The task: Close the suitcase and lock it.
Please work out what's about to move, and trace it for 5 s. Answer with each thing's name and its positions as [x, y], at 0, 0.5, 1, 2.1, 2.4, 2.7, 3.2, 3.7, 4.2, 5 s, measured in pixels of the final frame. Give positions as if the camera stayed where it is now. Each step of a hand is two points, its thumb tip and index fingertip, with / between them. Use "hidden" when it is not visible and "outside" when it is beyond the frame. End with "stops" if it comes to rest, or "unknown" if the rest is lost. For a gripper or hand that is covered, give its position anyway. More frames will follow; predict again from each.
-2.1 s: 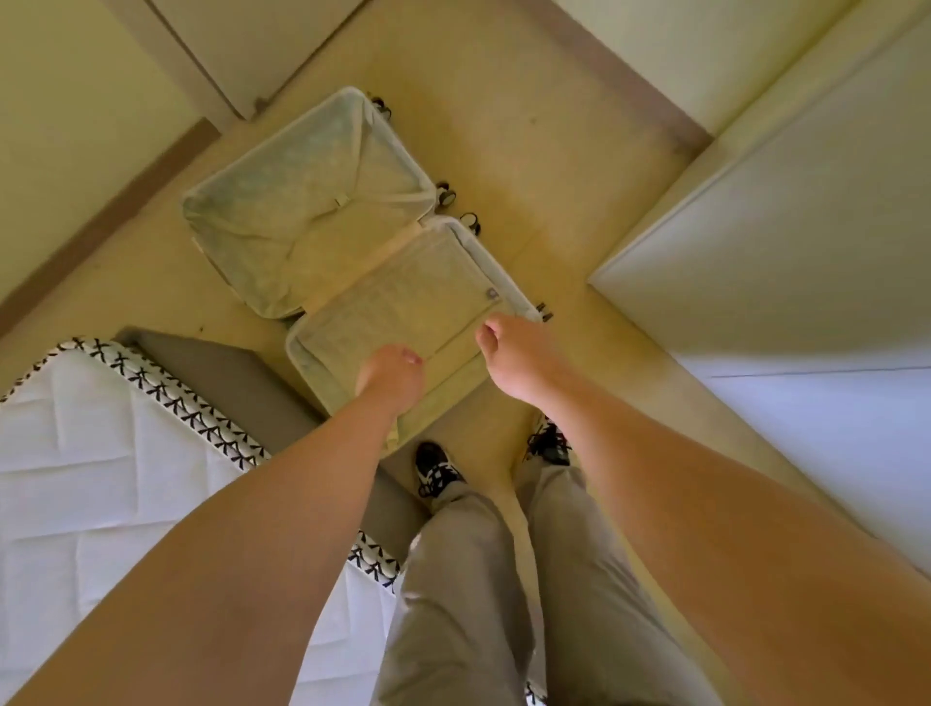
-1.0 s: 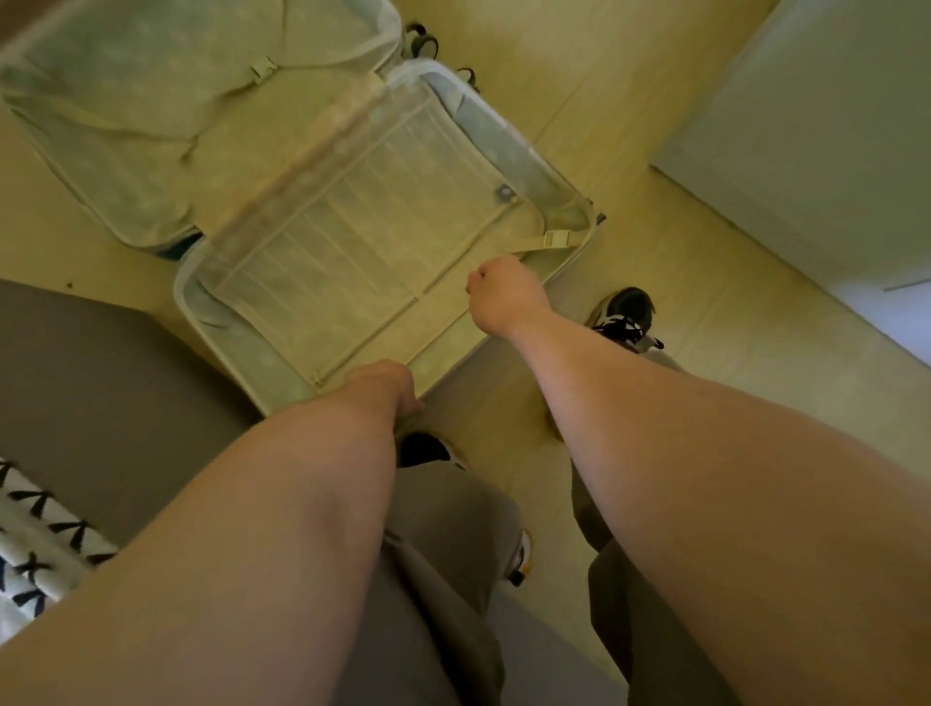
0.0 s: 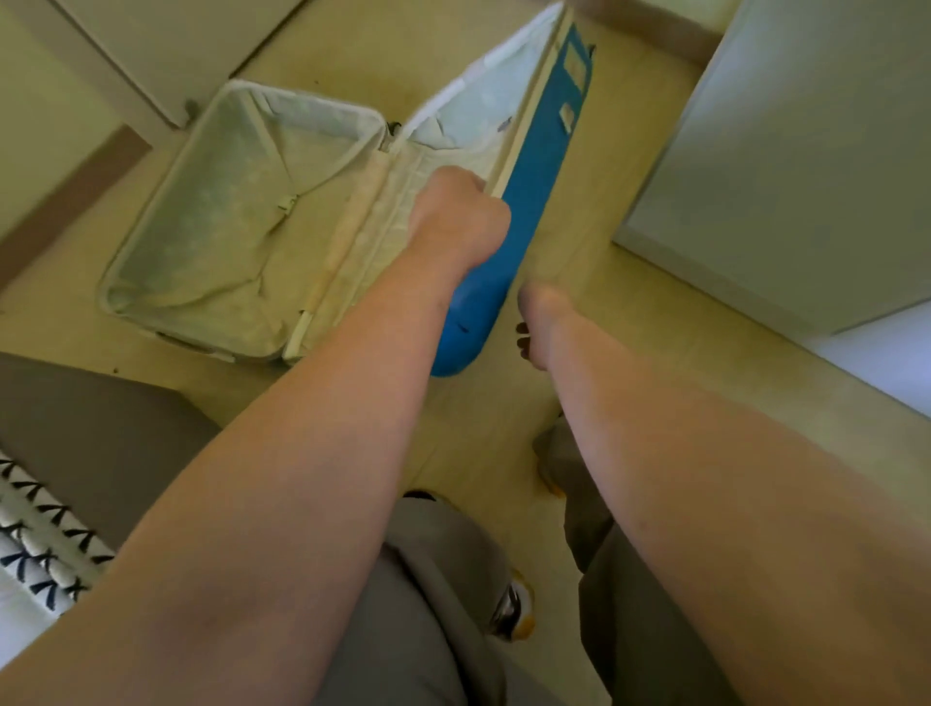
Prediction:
blue hard-shell suitcase: [371, 218] [428, 189] [374, 150] [346, 235] [346, 240] [339, 239] [333, 241] [319, 237] [322, 240] [344, 232]
left hand: [481, 233]/[487, 215] [493, 91]/[470, 12] [400, 142]/[290, 108] [254, 322]/[232, 342] [270, 386]/[255, 406] [329, 313]/[374, 359] [356, 315]/[374, 358] [339, 318]/[350, 358] [336, 318]/[344, 355] [370, 304]/[372, 339]
right hand: [522, 283]/[510, 290] [570, 89]/[536, 145] [411, 178]/[397, 193] [452, 335]/[461, 324] [454, 335]/[449, 322] [463, 336]/[464, 318] [495, 347]/[493, 329] [459, 323]/[456, 301] [476, 317]/[467, 320] [499, 358]/[480, 343]

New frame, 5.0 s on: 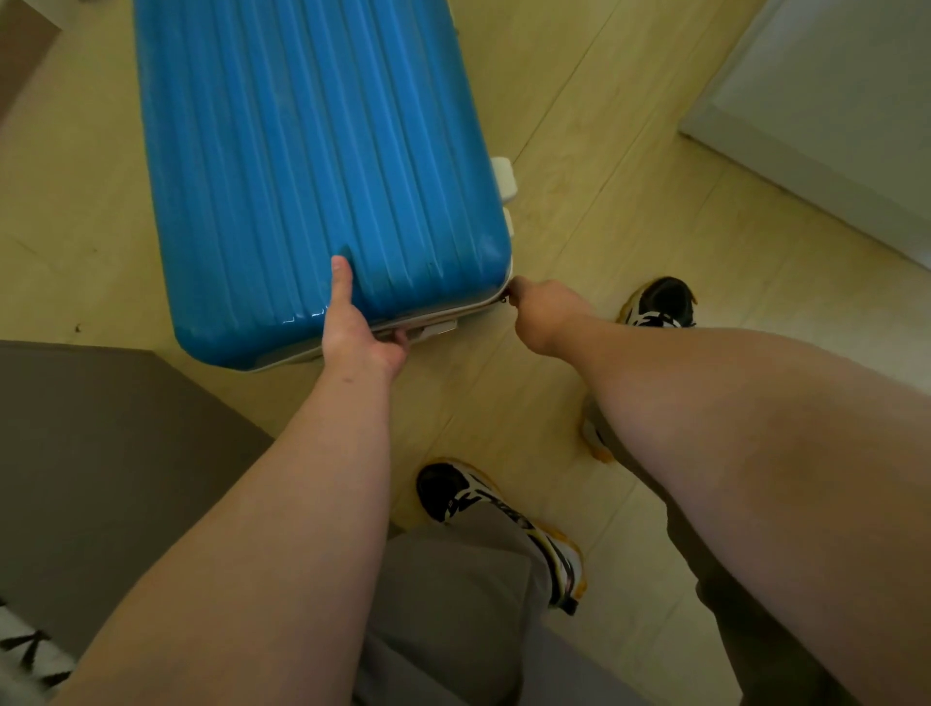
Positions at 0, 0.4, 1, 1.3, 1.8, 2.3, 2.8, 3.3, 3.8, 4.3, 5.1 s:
blue hard-shell suitcase: [320, 138] [318, 136] [340, 140] [350, 142] [394, 112] [399, 121] [397, 134] [466, 123] [472, 125] [476, 132] [466, 125]
left hand: [356, 246]/[367, 291] [359, 242]/[373, 284] [250, 277]/[309, 321] [272, 272]/[279, 331] [304, 240]/[297, 286] [281, 237]/[264, 289] [297, 234]/[297, 285] [392, 210]/[398, 256] [442, 184]/[399, 205] [429, 189]/[391, 203] [408, 182]/[388, 213]
right hand: [535, 307]/[509, 286] [541, 300]/[524, 291] [532, 332]/[514, 307] [542, 323]/[528, 300] [525, 312]/[510, 299] [492, 325]/[479, 307] [495, 328]/[486, 312] [607, 267]/[606, 261] [602, 296]/[591, 266] [488, 352]/[477, 340] [496, 317]/[508, 325]

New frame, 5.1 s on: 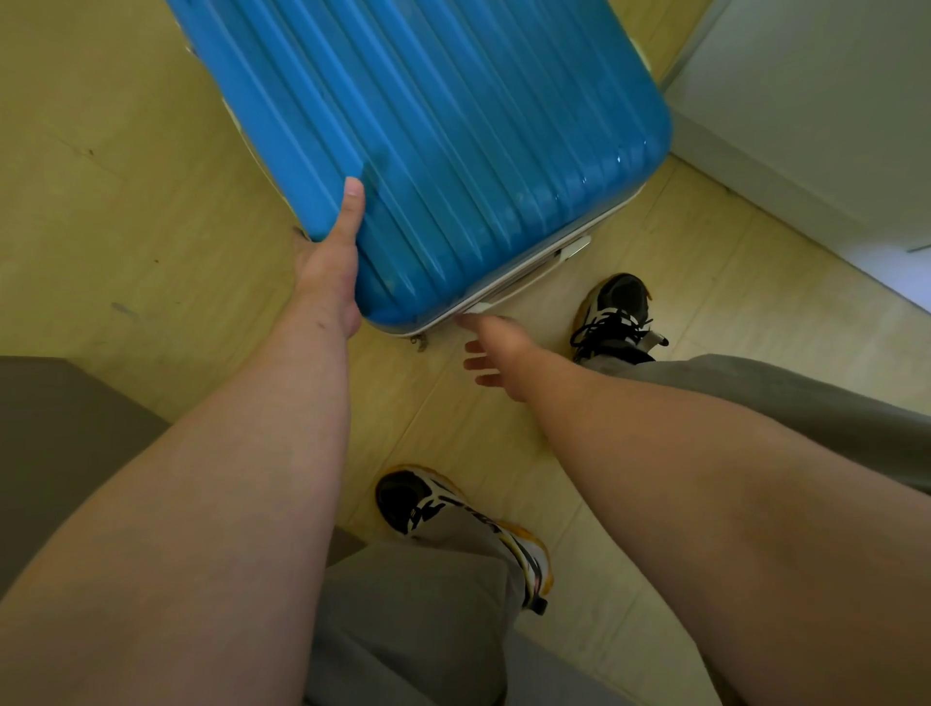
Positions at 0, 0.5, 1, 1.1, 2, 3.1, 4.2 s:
blue hard-shell suitcase: [419, 109] [391, 77] [307, 64] [318, 64] [310, 37] [370, 46] [400, 87]
left hand: [357, 168]/[336, 204] [347, 199]/[331, 226] [506, 204]/[493, 230] [496, 193]/[492, 209] [470, 210]/[403, 222] [390, 152]/[401, 236] [461, 110]/[387, 195]
right hand: [455, 315]/[468, 323] [445, 221]/[527, 236] [519, 98]/[579, 77] [526, 105]/[589, 83] [492, 128]/[548, 99] [464, 323]/[457, 317] [418, 285]/[412, 284]

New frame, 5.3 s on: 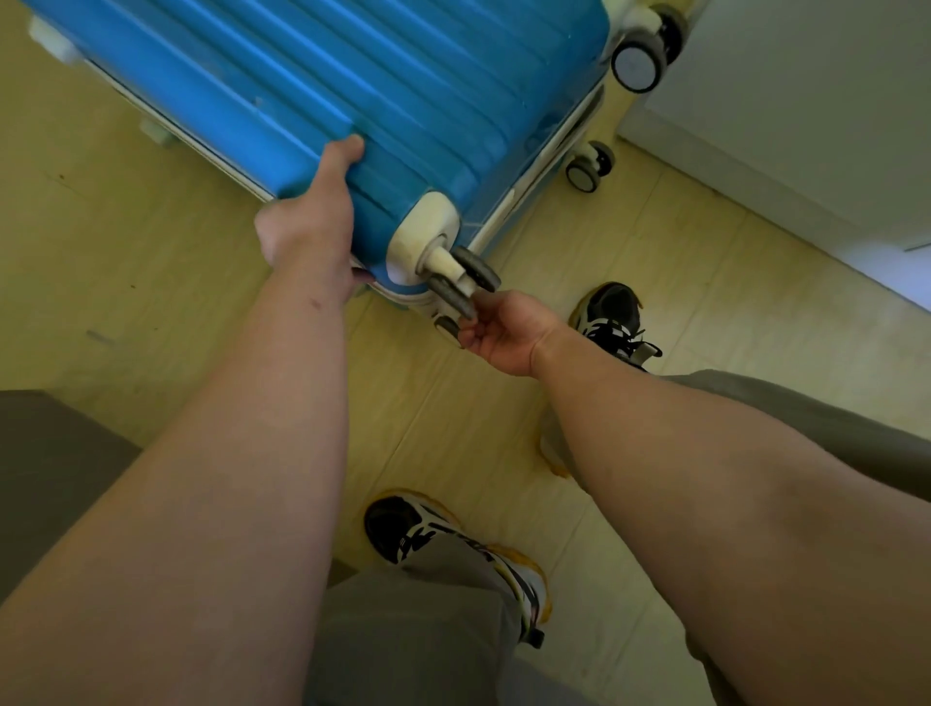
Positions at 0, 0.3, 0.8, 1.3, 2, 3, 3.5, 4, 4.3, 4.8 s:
blue hard-shell suitcase: [342, 80] [326, 88] [311, 96] [288, 137] [290, 58] outside [152, 183] [157, 171] [151, 174] [145, 172]
left hand: [367, 127]/[326, 189] [344, 159]/[306, 211] [284, 184]/[247, 209] [418, 257]/[470, 136] [509, 217]/[544, 160] [373, 317]/[301, 174] [285, 217]/[180, 95] [172, 132]/outside [170, 134]/outside [181, 161]/[0, 77]
right hand: [469, 303]/[460, 301] [490, 269]/[481, 260] [471, 279]/[466, 280] [383, 339]/[380, 343] [477, 293]/[473, 300] [479, 9]/[463, 56] [681, 87]/[656, 92] [649, 69]/[642, 91] [648, 43]/[623, 98] outside/[377, 74]

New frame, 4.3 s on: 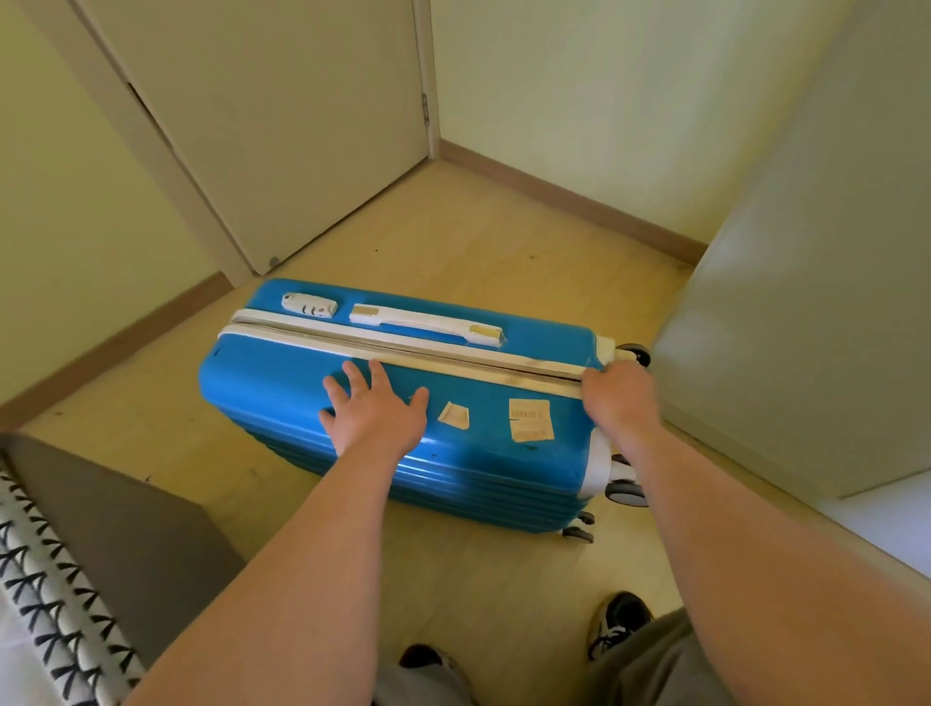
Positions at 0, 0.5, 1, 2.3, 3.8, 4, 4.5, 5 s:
blue hard-shell suitcase: [407, 396] [408, 396] [406, 397] [432, 399] [436, 412] [443, 399] [514, 352] [524, 356]
left hand: [420, 385]/[368, 356] [422, 394]/[371, 361] [367, 359]/[321, 343] [398, 433]/[328, 380] [336, 400]/[257, 415] [348, 389]/[272, 406] [500, 387]/[456, 399] [509, 381]/[478, 359]
right hand: [598, 376]/[590, 392] [497, 355]/[497, 375] [488, 356]/[485, 375] [468, 360]/[466, 366] [397, 456]/[450, 472] [425, 431]/[466, 434] [624, 362]/[618, 385] [553, 549]/[546, 531]

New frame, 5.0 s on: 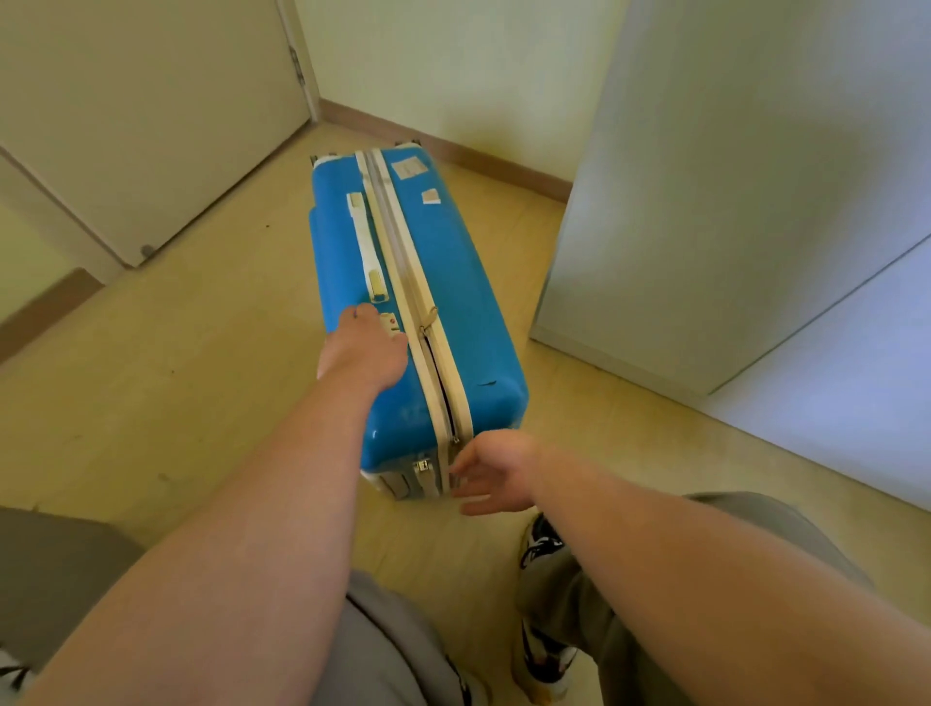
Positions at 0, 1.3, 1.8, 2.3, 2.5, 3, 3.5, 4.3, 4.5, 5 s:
blue hard-shell suitcase: [412, 306] [405, 296] [406, 296] [417, 289] [416, 281] [410, 282] [427, 291] [424, 284] [414, 282] [414, 284]
left hand: [399, 332]/[368, 316] [423, 346]/[389, 318] [430, 360]/[375, 306] [428, 345]/[386, 308] [417, 337]/[379, 298] [403, 337]/[368, 297] [399, 356]/[378, 303] [403, 353]/[372, 319] [398, 356]/[372, 319] [397, 368]/[371, 319]
right hand: [457, 477]/[453, 464] [435, 325]/[416, 319] [444, 306]/[439, 301] [446, 317]/[451, 311] [445, 308]/[445, 309] [406, 306]/[402, 304] [406, 324]/[402, 327] [400, 322]/[388, 300] [400, 319]/[387, 293] [418, 318]/[409, 316]

